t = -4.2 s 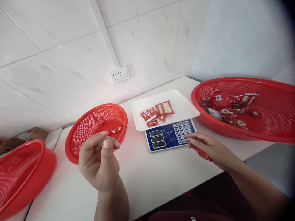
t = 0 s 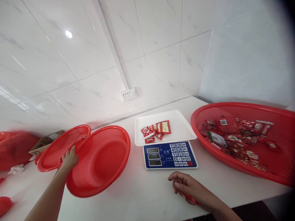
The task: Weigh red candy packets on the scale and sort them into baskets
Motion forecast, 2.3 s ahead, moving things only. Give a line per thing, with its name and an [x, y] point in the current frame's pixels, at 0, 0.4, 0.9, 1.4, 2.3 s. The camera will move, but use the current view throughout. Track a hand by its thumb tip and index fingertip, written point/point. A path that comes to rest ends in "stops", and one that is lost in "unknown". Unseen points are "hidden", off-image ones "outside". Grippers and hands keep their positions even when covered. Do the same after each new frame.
medium red plastic basket: [99, 161] [102, 152] stops
red and white candy packet: [146, 131] [146, 131] [141, 132] [124, 140] [124, 140]
small red candy packet: [150, 140] [150, 140] [150, 140] [153, 137] [128, 127]
left hand: [77, 154]/[73, 147] [131, 136]/[130, 128] [141, 133]/[140, 124] [155, 141]/[155, 137] [133, 130]/[135, 129]

